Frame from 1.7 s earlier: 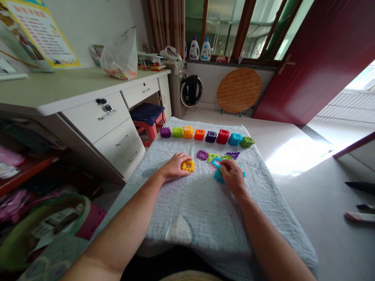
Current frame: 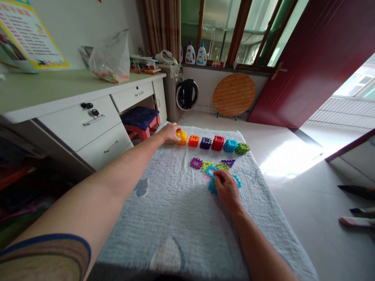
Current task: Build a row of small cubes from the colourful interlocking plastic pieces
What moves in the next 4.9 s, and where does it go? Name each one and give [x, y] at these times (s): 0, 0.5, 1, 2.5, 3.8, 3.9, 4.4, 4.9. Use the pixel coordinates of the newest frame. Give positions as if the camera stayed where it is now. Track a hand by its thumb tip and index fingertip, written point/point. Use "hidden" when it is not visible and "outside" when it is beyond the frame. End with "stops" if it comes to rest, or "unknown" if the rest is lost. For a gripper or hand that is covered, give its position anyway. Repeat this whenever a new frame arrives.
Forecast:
purple square piece: [196, 163] [196, 163] [196, 163] [191, 171] [167, 147] [160, 140] [159, 135] [159, 135]
left hand: [180, 140]/[181, 132] [181, 138]/[184, 130] [184, 140]/[189, 127] [193, 174]/[193, 170] [167, 155]/[170, 145] [161, 148]/[163, 138] [156, 140]/[160, 132] [157, 142]/[162, 135]
right hand: [217, 177]/[213, 176] [216, 176]/[212, 176] [219, 176]/[215, 175] [224, 174]/[221, 171] stops

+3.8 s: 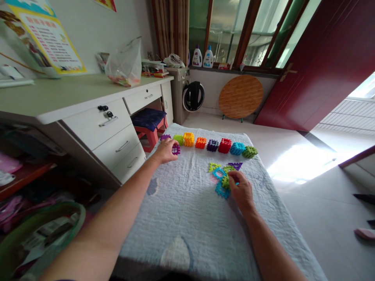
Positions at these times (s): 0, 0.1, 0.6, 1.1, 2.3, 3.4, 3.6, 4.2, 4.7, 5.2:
purple square piece: [176, 149] [169, 142] [168, 137] stops
green square lattice piece: [226, 182] [226, 183] [225, 182] [225, 182] [226, 182] [217, 191] [215, 192] [204, 184] [204, 186] [208, 191]
green square lattice piece: [229, 169] [229, 169] [229, 169] [229, 169] [229, 169] [229, 169] [229, 169] [229, 169] [227, 182] [221, 176]
blue square window piece: [222, 190] [222, 190] [222, 190] [222, 190] [222, 190] [207, 192] [207, 195] hidden hidden hidden
blue square frame piece: [246, 183] [246, 183] [246, 183] [246, 183] [246, 183] [231, 188] hidden hidden hidden hidden
left hand: [175, 156]/[178, 146] [169, 149]/[171, 139] [165, 142]/[168, 134] [165, 143]/[170, 136] [210, 194]/[217, 186] [201, 194]/[215, 186] [202, 194]/[215, 186] [199, 189]/[206, 175] [201, 192]/[207, 177] [210, 204]/[210, 184]
right hand: [230, 177]/[228, 175] [230, 177]/[227, 176] [230, 177]/[227, 176] [230, 177]/[227, 176] [231, 181]/[231, 174] [228, 188]/[221, 182] [226, 190]/[219, 182] [224, 180]/[220, 174] [226, 185]/[223, 180] [224, 181]/[223, 175]

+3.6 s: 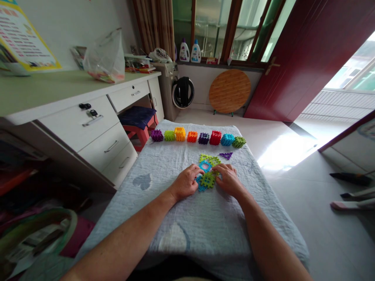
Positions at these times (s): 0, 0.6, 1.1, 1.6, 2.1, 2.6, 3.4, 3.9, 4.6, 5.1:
green square lattice piece: [207, 180] [197, 174] [197, 176] [201, 181] [201, 180] [201, 180] [199, 182] [201, 181] [201, 181] [200, 185]
green square lattice piece: [214, 162] [214, 162] [217, 169] [211, 164] [210, 165] [208, 167] [199, 180] [200, 180] [200, 180] [200, 184]
blue square window piece: [200, 183] hidden hidden hidden hidden hidden [179, 168] [185, 166] [186, 170] [186, 170]
left hand: [195, 183]/[207, 175] [192, 180]/[199, 166] [194, 182]/[199, 168] [203, 191]/[203, 173] [203, 189]/[203, 173] [202, 189]/[203, 173] [207, 196]/[206, 164] [193, 166]/[191, 156] [188, 161]/[188, 158] [188, 162]/[188, 158]
right hand: [218, 178]/[211, 172] [216, 169]/[212, 164] [217, 174]/[215, 169] [216, 170]/[215, 165] [214, 170]/[213, 168] [217, 174]/[209, 162] [201, 178]/[197, 173] [200, 189]/[200, 174] [201, 188]/[199, 175] [199, 194]/[199, 179]

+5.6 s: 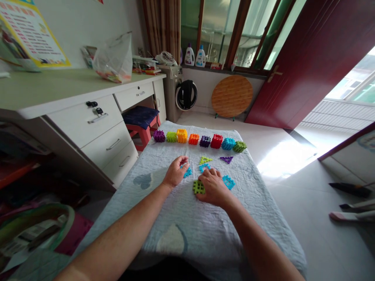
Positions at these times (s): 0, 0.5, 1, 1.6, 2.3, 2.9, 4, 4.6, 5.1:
green square lattice piece: [199, 187] [238, 151] [241, 144] [240, 145] [240, 145] [240, 145] hidden hidden hidden
green square lattice piece: [199, 186] [238, 150] [241, 142] stops
blue square piece with round hole: [204, 168] [204, 168] [204, 168] [204, 168] [204, 168] [204, 168] [205, 169] [210, 171] [210, 173]
blue square frame piece: [228, 183] [228, 183] [228, 183] [228, 183] [226, 176] [224, 167] hidden hidden [210, 174]
left hand: [189, 164]/[188, 160] [189, 165]/[189, 160] [189, 165]/[188, 159] [189, 165]/[188, 159] [188, 164]/[187, 159] [186, 160]/[186, 158] [186, 162]/[186, 158] [187, 163]/[187, 159] [191, 176]/[189, 162]
right hand: [196, 196]/[199, 185] [235, 156]/[235, 148] [242, 147]/[241, 140] [243, 146]/[248, 137] [227, 182]/[222, 171] [221, 169]/[222, 170] [213, 174]/[206, 171] [215, 167]/[212, 166] [208, 178]/[208, 168]

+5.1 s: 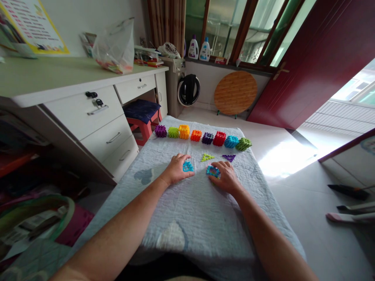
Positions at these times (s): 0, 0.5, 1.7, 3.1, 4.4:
blue square piece with round hole: [213, 171] [230, 165] [200, 179] stops
blue square window piece: [188, 166] [189, 163] [188, 165] [200, 176] [198, 179]
blue square frame piece: [213, 173] [226, 171] [200, 180] stops
left hand: [193, 173]/[192, 159] [192, 165]/[194, 162] [190, 170]/[192, 156] [201, 185]/[206, 167] [190, 158]/[189, 152]
right hand: [211, 176]/[210, 166] [226, 165]/[230, 159] [201, 185]/[197, 168] [218, 172]/[214, 165] [198, 190]/[197, 177]

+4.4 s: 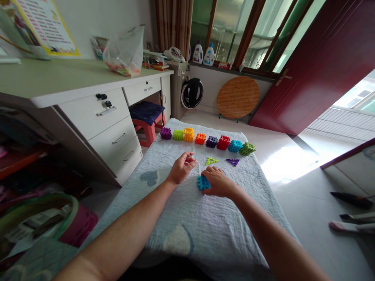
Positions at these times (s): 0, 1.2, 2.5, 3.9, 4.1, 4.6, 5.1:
blue square piece with round hole: [203, 183] [237, 142] hidden hidden hidden hidden hidden
blue square window piece: [203, 182] [237, 140] stops
blue square frame piece: [203, 185] [236, 143] hidden hidden hidden hidden hidden
lime green triangle piece: [211, 161] [211, 161] [207, 167] [207, 171] [207, 171] [204, 175] [204, 175]
lime green triangle piece: [222, 185] [222, 185] [222, 185] [218, 174] [217, 175] [209, 176] [206, 176]
right hand: [203, 193]/[202, 180] [238, 146]/[235, 139] [215, 168]/[211, 162] [219, 173]/[220, 172] [219, 173]/[219, 171] [211, 173]/[209, 170] [209, 179]/[207, 172]

